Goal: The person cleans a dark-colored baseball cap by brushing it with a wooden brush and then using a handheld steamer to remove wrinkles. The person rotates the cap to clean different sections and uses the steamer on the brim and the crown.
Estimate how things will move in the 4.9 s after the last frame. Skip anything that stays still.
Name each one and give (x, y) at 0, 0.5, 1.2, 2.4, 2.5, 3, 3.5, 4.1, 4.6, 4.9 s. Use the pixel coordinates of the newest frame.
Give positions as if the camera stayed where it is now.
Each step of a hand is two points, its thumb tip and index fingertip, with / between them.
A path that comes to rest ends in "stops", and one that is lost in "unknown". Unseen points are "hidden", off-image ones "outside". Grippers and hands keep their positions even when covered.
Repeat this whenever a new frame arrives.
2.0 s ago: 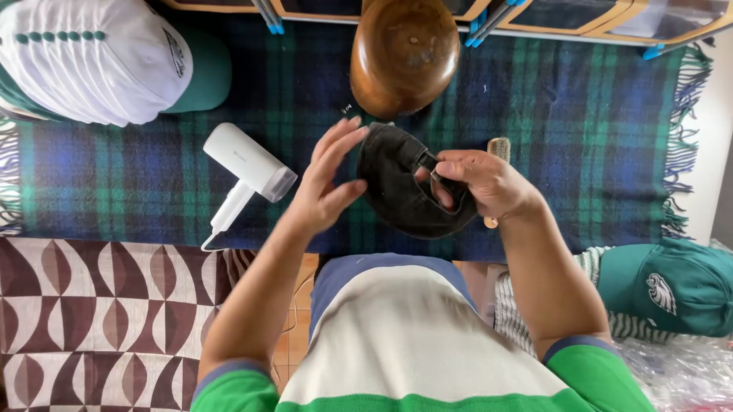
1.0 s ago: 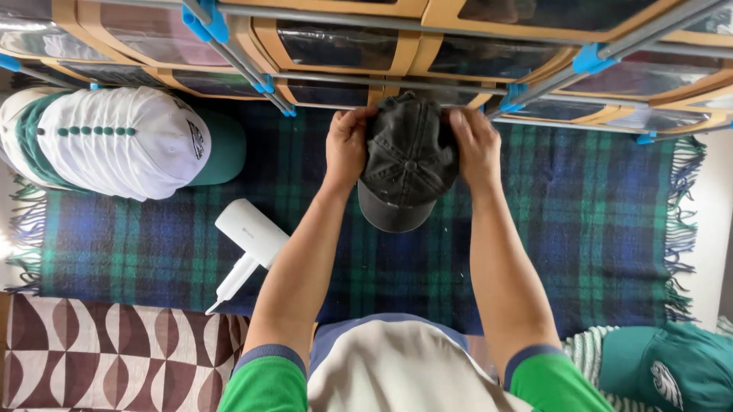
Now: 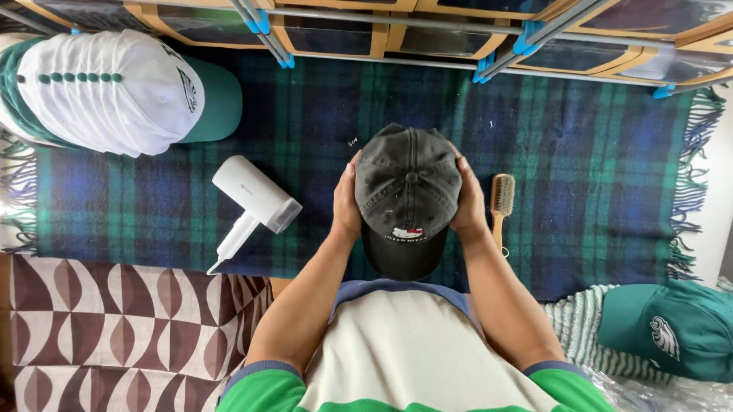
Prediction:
wooden brush: (500, 208) (500, 208) (500, 208) hidden hidden (507, 187) (396, 236) (356, 294) (398, 273) (431, 261)
left hand: (352, 163)/(365, 149) (365, 226)/(361, 214) (380, 123)/(380, 137) (383, 130)/(381, 133) (380, 123)/(377, 132) (364, 230)/(366, 232) (316, 243)/(328, 241) (327, 243)/(342, 242) (362, 233)/(368, 234) (361, 231)/(366, 238)
right hand: (463, 155)/(448, 136) (447, 225)/(454, 203) (433, 126)/(428, 122) (454, 114)/(459, 112) (495, 126)/(501, 129) (505, 224)/(512, 221) (417, 269)/(420, 244) (384, 322)/(376, 299) (418, 294)/(419, 282) (444, 292)/(447, 282)

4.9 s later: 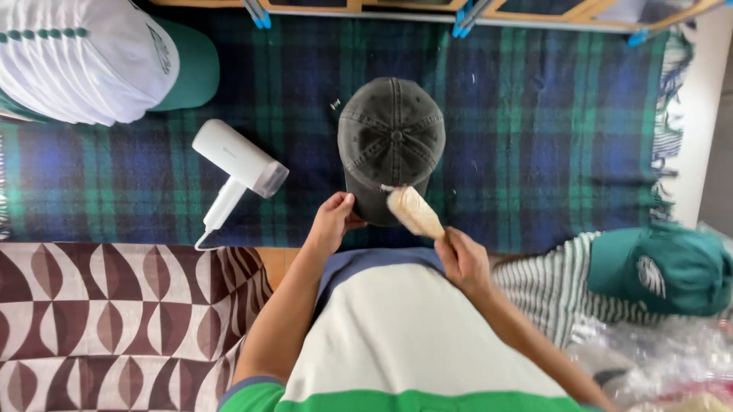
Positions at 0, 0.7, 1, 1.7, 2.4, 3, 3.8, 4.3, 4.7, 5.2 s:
wooden brush: (421, 217) (420, 103) (453, 77) (482, 59) (470, 152) (470, 112) (447, 103) (461, 127) (471, 150) (466, 167)
left hand: (350, 195)/(355, 202) (376, 78)/(386, 82) (372, 82)/(385, 86) (381, 89)/(374, 82) (375, 88)/(375, 80) (372, 85)/(372, 80) (376, 86)/(375, 85) (365, 85)/(363, 87) (356, 195)/(358, 193) (355, 195)/(357, 196)
right hand: (436, 243)/(438, 233) (442, 140)/(439, 116) (468, 123)/(467, 102) (480, 109)/(485, 89) (461, 191)/(462, 173) (468, 158)/(476, 135) (464, 160)/(455, 143) (463, 169)/(469, 147) (465, 184)/(466, 175) (466, 197)/(469, 195)

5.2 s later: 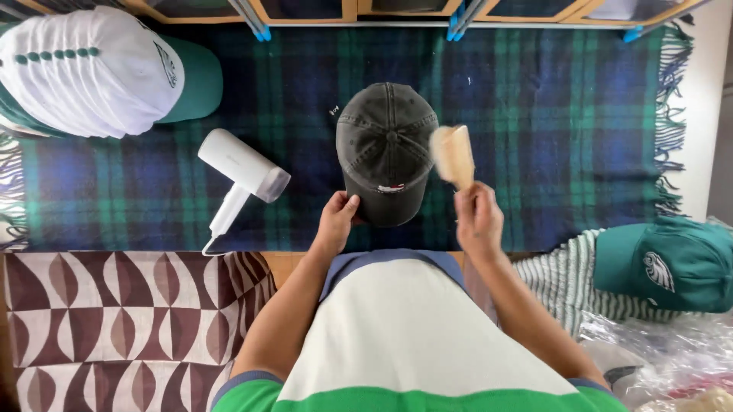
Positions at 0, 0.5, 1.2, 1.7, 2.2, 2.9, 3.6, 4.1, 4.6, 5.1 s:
wooden brush: (457, 164) (432, 201) (406, 164) (436, 149) (390, 136) (362, 66) (350, 91) (322, 144) (322, 150) (369, 146)
left hand: (355, 197)/(358, 198) (355, 198)/(356, 201) (357, 198)/(359, 201) (371, 201)/(372, 185) (386, 145)/(361, 156) (353, 67)/(340, 78) (332, 101)/(326, 114) (310, 155)/(311, 179) (312, 166)/(316, 186) (357, 171)/(347, 179)
right hand: (462, 194)/(465, 192) (448, 210)/(453, 198) (419, 194)/(424, 192) (426, 191)/(441, 187) (403, 158)/(407, 145) (408, 157)/(410, 144) (417, 88)/(406, 87) (398, 85)/(395, 81) stops

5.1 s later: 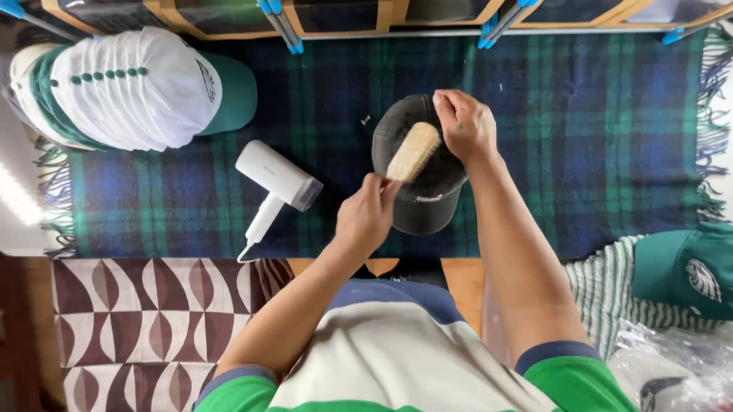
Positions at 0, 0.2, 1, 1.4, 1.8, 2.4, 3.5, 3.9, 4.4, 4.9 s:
wooden brush: (409, 159) (386, 165) (373, 176) (368, 191) (360, 192) (396, 145) (394, 200) (403, 191) (363, 196) (376, 126)
left hand: (397, 184)/(386, 191) (376, 187)/(371, 194) (369, 200)/(380, 210) (365, 211)/(379, 224) (362, 212)/(373, 223) (388, 173)/(381, 179) (395, 228)/(381, 239) (400, 221)/(385, 230) (362, 215)/(366, 224) (365, 149)/(357, 161)
right hand: (438, 96)/(436, 94) (439, 97)/(436, 96) (441, 95)/(437, 95) (442, 94)/(439, 96) (440, 95)/(439, 97) (442, 95)/(439, 96) (446, 96)/(448, 102) (447, 96)/(448, 100) (450, 96)/(450, 100) (458, 96)/(453, 99)

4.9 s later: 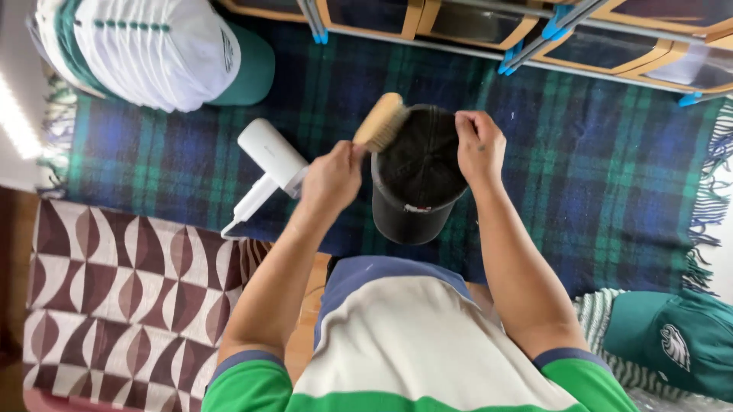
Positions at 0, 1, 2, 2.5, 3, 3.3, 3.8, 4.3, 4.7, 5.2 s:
wooden brush: (377, 128) (444, 165) (426, 185) (385, 225) (404, 241) (459, 240) (437, 235) (462, 227) (498, 208) (417, 245)
left hand: (362, 148)/(352, 159) (424, 230)/(429, 209) (382, 214)/(379, 207) (353, 206)/(368, 219) (362, 213)/(364, 212) (371, 212)/(374, 214) stops
right hand: (462, 115)/(457, 118) (435, 197)/(433, 180) (436, 211)/(443, 190) (404, 241)/(396, 219) (419, 255)/(425, 249) (470, 258)/(478, 254) (453, 244)/(454, 239) (471, 243)/(483, 237) (503, 226)/(511, 218) (437, 255)/(444, 251)

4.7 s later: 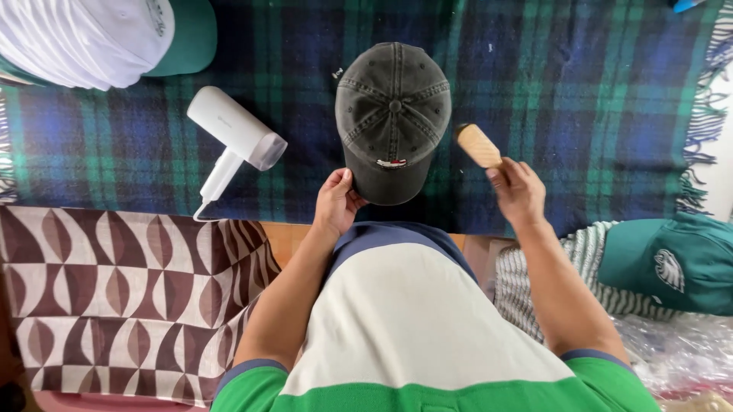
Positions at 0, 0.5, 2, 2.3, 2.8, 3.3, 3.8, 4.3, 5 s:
wooden brush: (483, 152) (399, 202) (441, 98) (485, 104) (478, 64) (504, 66) (404, 87) (382, 90) (304, 96)
left hand: (348, 173)/(352, 174) (348, 173)/(354, 175) (351, 175)/(357, 177) (351, 172)/(358, 174) (350, 173)/(357, 175) (333, 169)/(337, 169) (381, 116)/(379, 132) (368, 119)/(354, 127) (311, 129)/(310, 125)
right hand: (490, 171)/(499, 161) (422, 210)/(428, 205) (464, 134)/(457, 149) (492, 121)/(479, 145) (483, 112)/(486, 114) (499, 98)/(496, 106) (421, 161)/(426, 139) (454, 97)/(452, 87) (436, 87)/(439, 64)

